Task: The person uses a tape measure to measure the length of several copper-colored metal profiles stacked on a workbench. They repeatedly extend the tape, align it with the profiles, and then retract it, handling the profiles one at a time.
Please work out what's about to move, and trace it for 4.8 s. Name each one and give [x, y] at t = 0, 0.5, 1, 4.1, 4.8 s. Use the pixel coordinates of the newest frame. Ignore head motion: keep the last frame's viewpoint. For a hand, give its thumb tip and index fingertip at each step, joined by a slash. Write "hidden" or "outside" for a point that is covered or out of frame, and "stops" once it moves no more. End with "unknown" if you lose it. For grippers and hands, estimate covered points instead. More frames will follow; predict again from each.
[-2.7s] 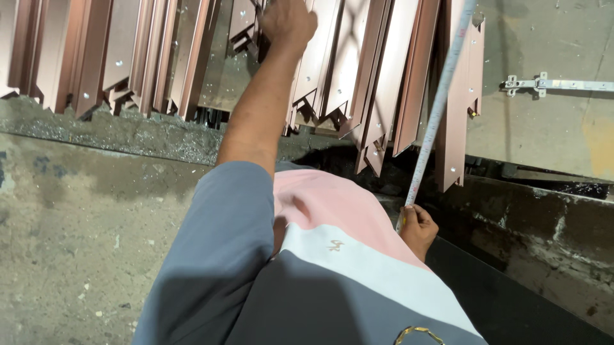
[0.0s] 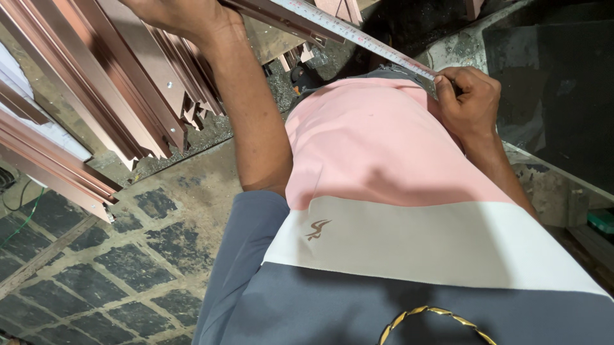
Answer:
yellow tape measure: [437, 80] [438, 80] [436, 79] [429, 71] [439, 92]
copper-colored metal profile: hidden hidden [192, 18] outside outside
right hand: [442, 77]/[441, 77] [442, 78]/[440, 77] [437, 76]/[440, 70] [425, 53]/[424, 51] [442, 70]/[438, 66]

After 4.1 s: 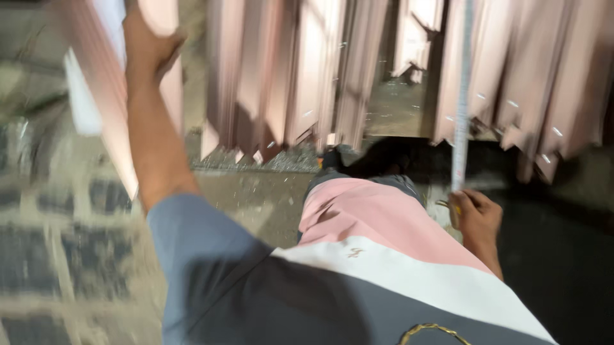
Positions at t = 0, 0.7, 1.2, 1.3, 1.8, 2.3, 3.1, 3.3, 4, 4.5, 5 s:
yellow tape measure: [456, 206] [460, 224] [497, 224] [501, 226] [515, 207] [507, 203] [496, 212] [495, 213] [495, 220] stops
copper-colored metal profile: [163, 24] [282, 95] stops
left hand: [186, 30]/outside [235, 7]/outside [461, 64]/[436, 44] [458, 70]/[433, 44] [517, 146]/[540, 127] [493, 168]/[531, 139] [523, 211]/[533, 169] [524, 212]/[525, 173] [511, 212]/[511, 186] [528, 217]/[529, 182] [515, 206]/[524, 178]
right hand: [458, 194]/[456, 192] [468, 210]/[464, 206] [507, 211]/[501, 207] [513, 212]/[507, 208] [526, 192]/[521, 188] [517, 187]/[512, 182] [507, 193]/[501, 189] [505, 195]/[499, 190] [505, 202]/[499, 197] stops

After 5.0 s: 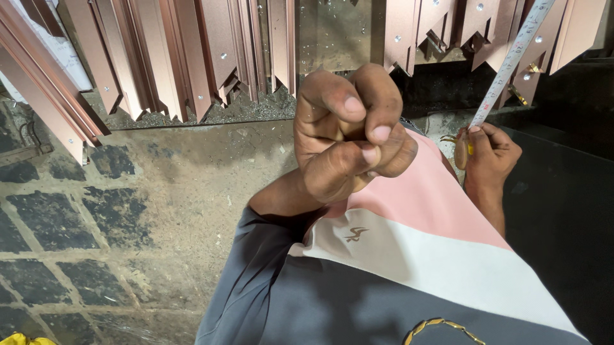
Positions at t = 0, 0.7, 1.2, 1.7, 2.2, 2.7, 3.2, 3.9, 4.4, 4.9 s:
yellow tape measure: [463, 149] [462, 151] [474, 150] [479, 143] [478, 141] [482, 142] [467, 147] [470, 142] [463, 147] [460, 148]
copper-colored metal profile: [400, 31] [400, 31] [400, 31] outside [422, 2] outside outside outside outside [463, 58]
left hand: [371, 147]/[355, 113] [404, 63]/[411, 48] [405, 36]/outside [413, 3]/[379, 1] [409, 11]/outside [412, 11]/outside outside outside [381, 5]/outside [336, 22]/outside
right hand: [475, 130]/[469, 125] [474, 130]/[470, 124] [490, 130]/[484, 124] [494, 123]/[489, 118] [491, 124]/[486, 117] [495, 123]/[491, 117] [472, 145]/[469, 141] [473, 141]/[468, 137] [468, 140]/[466, 136] [463, 146]/[464, 141]

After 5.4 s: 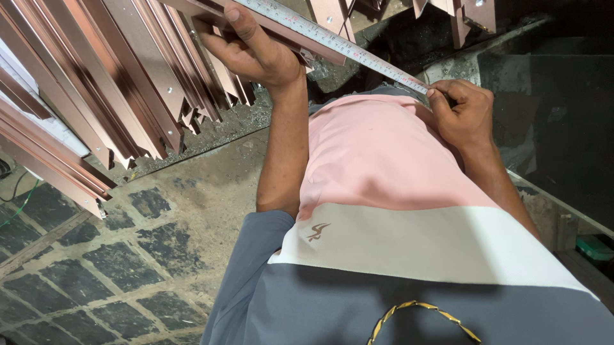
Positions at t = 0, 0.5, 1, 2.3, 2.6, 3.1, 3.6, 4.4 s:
yellow tape measure: [431, 93] [430, 92] [439, 90] [544, 54] [553, 56] [550, 56] [547, 58] [510, 89]
copper-colored metal profile: [273, 29] [270, 24] outside outside stops
left hand: [235, 24]/[220, 2] [232, 21]/outside outside outside outside outside [363, 21]/outside [353, 54]/[307, 38]
right hand: [432, 91]/[431, 84] [431, 89]/[431, 84] [441, 89]/[440, 83] [552, 30]/[545, 26] [560, 27]/[551, 25] [556, 29]/[550, 26] [554, 31]/[547, 27] [512, 71]/[508, 65]

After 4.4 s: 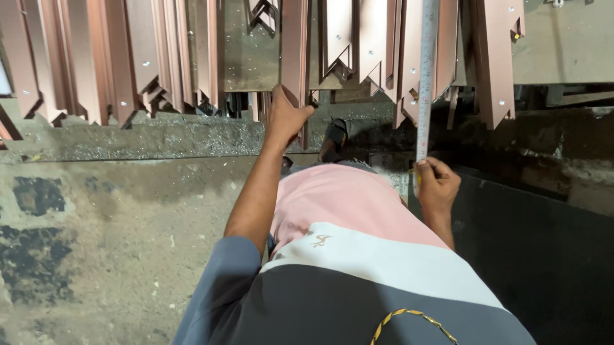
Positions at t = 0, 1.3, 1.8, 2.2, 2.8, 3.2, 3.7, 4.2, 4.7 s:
yellow tape measure: [419, 176] [355, 203] [343, 204] [335, 205] [347, 204] [348, 197] [345, 193] [347, 196] [324, 214]
copper-colored metal profile: [295, 53] [56, 84] [115, 148] [194, 195] [73, 223] outside outside outside [37, 288]
left hand: [311, 110]/[278, 84] [230, 112]/[222, 90] [212, 114]/[208, 96] [182, 132]/[187, 111] [213, 149]/[190, 119] [175, 140]/[182, 123] [174, 148]/[174, 125] [174, 164]/[170, 134] [122, 214]/[108, 165]
right hand: [422, 163]/[420, 159] [352, 194]/[353, 189] [345, 195]/[344, 194] [335, 202]/[337, 199] [345, 193]/[345, 189] [347, 187]/[345, 184] [343, 188]/[341, 186] [343, 189]/[343, 185] [322, 215]/[325, 210]

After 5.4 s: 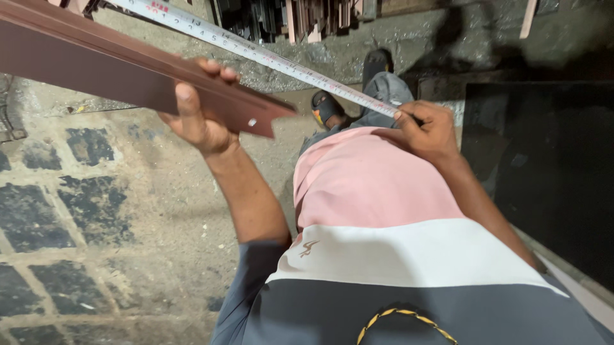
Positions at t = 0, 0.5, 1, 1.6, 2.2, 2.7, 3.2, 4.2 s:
yellow tape measure: [399, 117] [414, 70] [401, 61] [252, 116] [130, 55] hidden hidden outside
copper-colored metal profile: [125, 69] [129, 129] [296, 177] [284, 192] [189, 217] [145, 197] [55, 183] outside
left hand: [184, 86]/[168, 52] [228, 149]/[209, 148] [344, 188]/[328, 195] [322, 195]/[317, 203] [210, 217]/[214, 217] [162, 203]/[171, 206] [99, 196]/[103, 199] outside
right hand: [399, 115]/[399, 111] [400, 52]/[399, 33] [381, 41]/[375, 51] [226, 108]/[227, 109] [110, 48]/[95, 37] unknown

